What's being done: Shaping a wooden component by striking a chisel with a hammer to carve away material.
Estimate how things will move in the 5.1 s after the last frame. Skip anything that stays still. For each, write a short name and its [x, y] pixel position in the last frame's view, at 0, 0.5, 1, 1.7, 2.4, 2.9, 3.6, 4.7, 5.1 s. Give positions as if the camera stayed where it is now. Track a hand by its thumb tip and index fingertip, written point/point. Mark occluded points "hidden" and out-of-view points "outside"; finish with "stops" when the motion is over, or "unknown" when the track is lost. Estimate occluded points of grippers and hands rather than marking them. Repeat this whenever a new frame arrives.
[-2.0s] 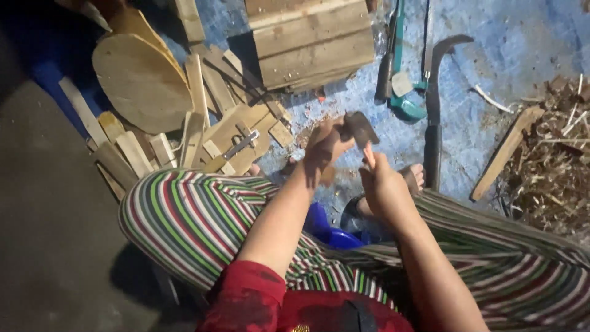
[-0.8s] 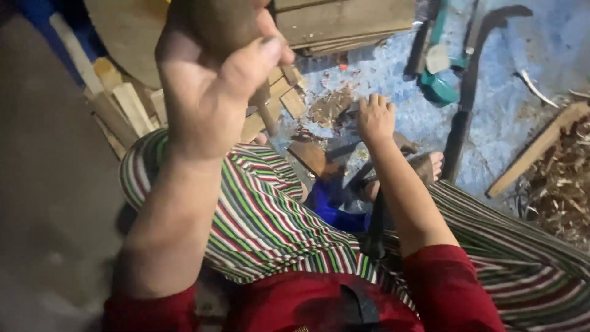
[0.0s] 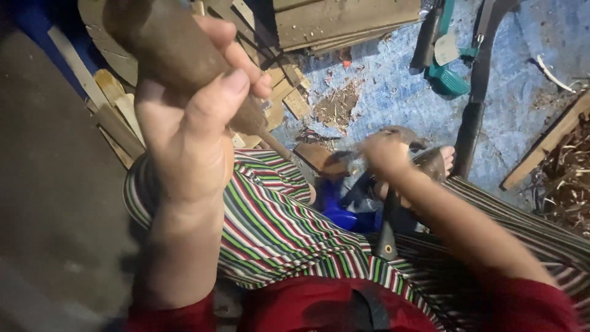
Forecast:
claw hammer with black grip: [394, 192] [394, 192] [394, 192] [387, 190] outside hidden outside outside outside
wooden-handled chisel: [201, 69] [202, 72] [204, 69] [259, 64] [374, 83] [371, 88] [382, 90] [386, 96] [387, 98]
small notched brown wooden piece: [322, 160] [309, 160] [330, 126] [383, 103] stops
left hand: [235, 84]/[224, 31] [238, 82]/[223, 31] [244, 81]/[229, 34] [302, 93]/[288, 48] [382, 99]/[377, 75] [381, 103]/[375, 81] [394, 103]/[386, 80] [394, 111]/[389, 90] [395, 111]/[391, 90]
right hand: [382, 153]/[382, 156] [314, 167]/[332, 156] [336, 143]/[354, 118] [387, 143]/[398, 124] [441, 140]/[438, 133] [448, 178]/[447, 170] [429, 173]/[430, 159] [424, 172]/[425, 163] [424, 173]/[426, 159]

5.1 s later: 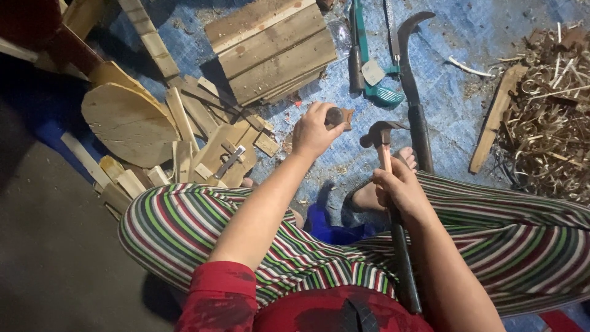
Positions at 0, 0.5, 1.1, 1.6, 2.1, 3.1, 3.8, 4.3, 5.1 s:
claw hammer with black grip: [388, 171] [388, 168] [410, 168] [412, 173] [389, 157] [388, 155] [387, 157] stops
wooden-handled chisel: [334, 117] [340, 115] [346, 117] [347, 118] [347, 122] [307, 112] [318, 113] [299, 117] [313, 110]
left hand: [344, 126]/[334, 110] [354, 122]/[341, 111] [355, 124]/[345, 112] [355, 125]/[347, 113] [354, 130]/[347, 119] [316, 117]/[306, 118] [333, 120]/[319, 110] [301, 112]/[293, 121] [327, 113]/[312, 109]
right hand: [375, 171]/[377, 159] [375, 168]/[375, 170] [395, 177]/[389, 173] [398, 184]/[389, 183] [387, 163]/[381, 139] [386, 155]/[385, 133] [382, 157]/[383, 134] [377, 161]/[381, 136] [373, 162]/[381, 140]

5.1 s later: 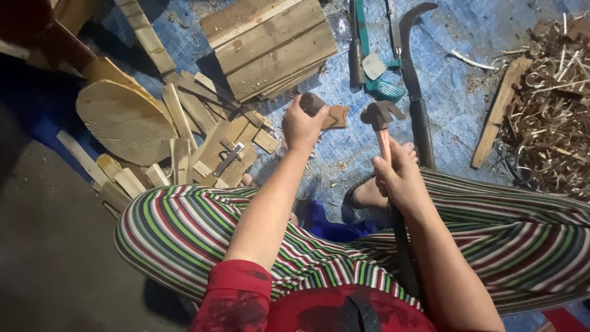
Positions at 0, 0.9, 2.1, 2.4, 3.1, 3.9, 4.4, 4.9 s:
claw hammer with black grip: [385, 155] [386, 156] [363, 147] [396, 173] [374, 148] stops
wooden-handled chisel: [313, 106] [321, 108] [339, 119] [344, 115] [310, 105] [308, 108] [314, 107] [318, 108]
left hand: [327, 109]/[312, 105] [337, 112]/[319, 109] [350, 119]/[335, 113] [352, 118]/[336, 111] [323, 109]/[309, 105] [323, 108]/[307, 106] [329, 109]/[311, 107] [334, 111]/[315, 109]
right hand: [374, 159]/[382, 136] [374, 160]/[382, 136] [358, 153]/[367, 126] [380, 176]/[374, 176] [369, 148]/[365, 141] [368, 146]/[367, 140] stops

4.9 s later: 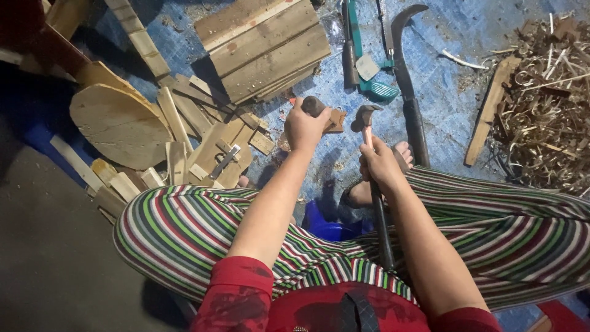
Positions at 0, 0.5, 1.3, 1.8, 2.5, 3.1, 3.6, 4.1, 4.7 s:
claw hammer with black grip: [370, 149] [370, 150] [368, 148] [396, 167] [363, 147] [383, 145] stops
wooden-handled chisel: [313, 108] [315, 109] [327, 112] [338, 117] [335, 115] [300, 112] [309, 106] [313, 106] [334, 110]
left hand: [330, 111]/[310, 109] [333, 111]/[312, 110] [344, 116]/[320, 115] [352, 122]/[331, 118] [347, 121]/[335, 118] [302, 108]/[291, 112] [320, 111]/[308, 106] [329, 111]/[312, 106] [346, 118]/[335, 107]
right hand: [364, 145]/[365, 137] [362, 144]/[366, 135] [360, 146]/[365, 137] [385, 171]/[371, 181] [361, 157]/[362, 135] [385, 146]/[377, 128] [382, 148]/[377, 127] [379, 149]/[374, 130] [377, 149]/[375, 128]

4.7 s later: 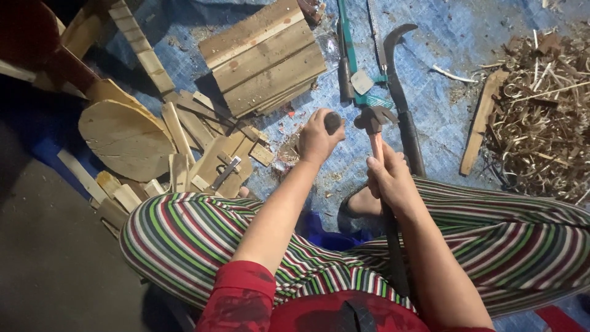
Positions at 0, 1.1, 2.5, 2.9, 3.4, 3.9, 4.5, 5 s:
claw hammer with black grip: [377, 156] [359, 153] [380, 154] [380, 154] [381, 154] [381, 153] [380, 151] [361, 153]
wooden-handled chisel: [331, 122] [335, 124] [314, 115] [316, 115] [318, 115] [319, 116] [329, 120] [337, 124]
left hand: [343, 129]/[332, 118] [344, 128]/[334, 121] [321, 123]/[314, 113] [326, 125]/[320, 115] [328, 124]/[319, 115] [330, 124]/[319, 114] [338, 127]/[331, 116] [346, 131]/[342, 119]
right hand: [372, 158]/[371, 138] [353, 159]/[354, 136] [379, 155]/[372, 139] [378, 155]/[371, 138] [377, 156]/[373, 135] [377, 155]/[373, 134] [378, 153]/[374, 132] [356, 164]/[362, 132]

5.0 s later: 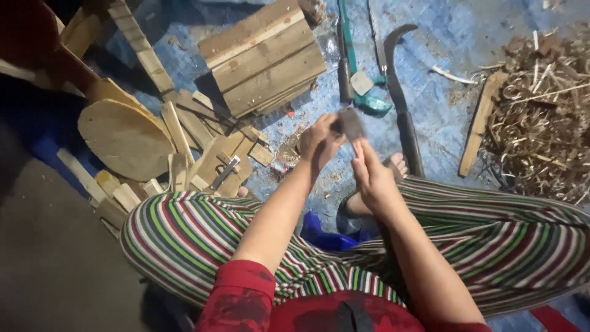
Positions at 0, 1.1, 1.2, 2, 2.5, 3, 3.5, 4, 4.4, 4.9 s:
claw hammer with black grip: [360, 155] [387, 154] [386, 154] [385, 153] [386, 151] [383, 152] [360, 150] [359, 155] [381, 156] [382, 157]
wooden-handled chisel: [336, 125] [320, 117] [311, 116] [316, 114] [319, 114] [325, 115] [339, 117] [338, 119] [322, 112] [301, 126]
left hand: [345, 133]/[342, 120] [328, 125]/[322, 110] [319, 124]/[312, 115] [326, 122]/[316, 111] [329, 122]/[318, 111] [338, 123]/[326, 113] [349, 122]/[343, 112] [346, 124]/[342, 114] [333, 122]/[324, 113] [299, 123]/[290, 130]
right hand: [354, 166]/[361, 134] [388, 152]/[379, 136] [386, 152]/[376, 139] [384, 153]/[375, 138] [384, 152]/[375, 136] [381, 153]/[375, 133] [356, 158]/[363, 126] [355, 163]/[358, 140] [381, 155]/[372, 138] [383, 154]/[373, 143]

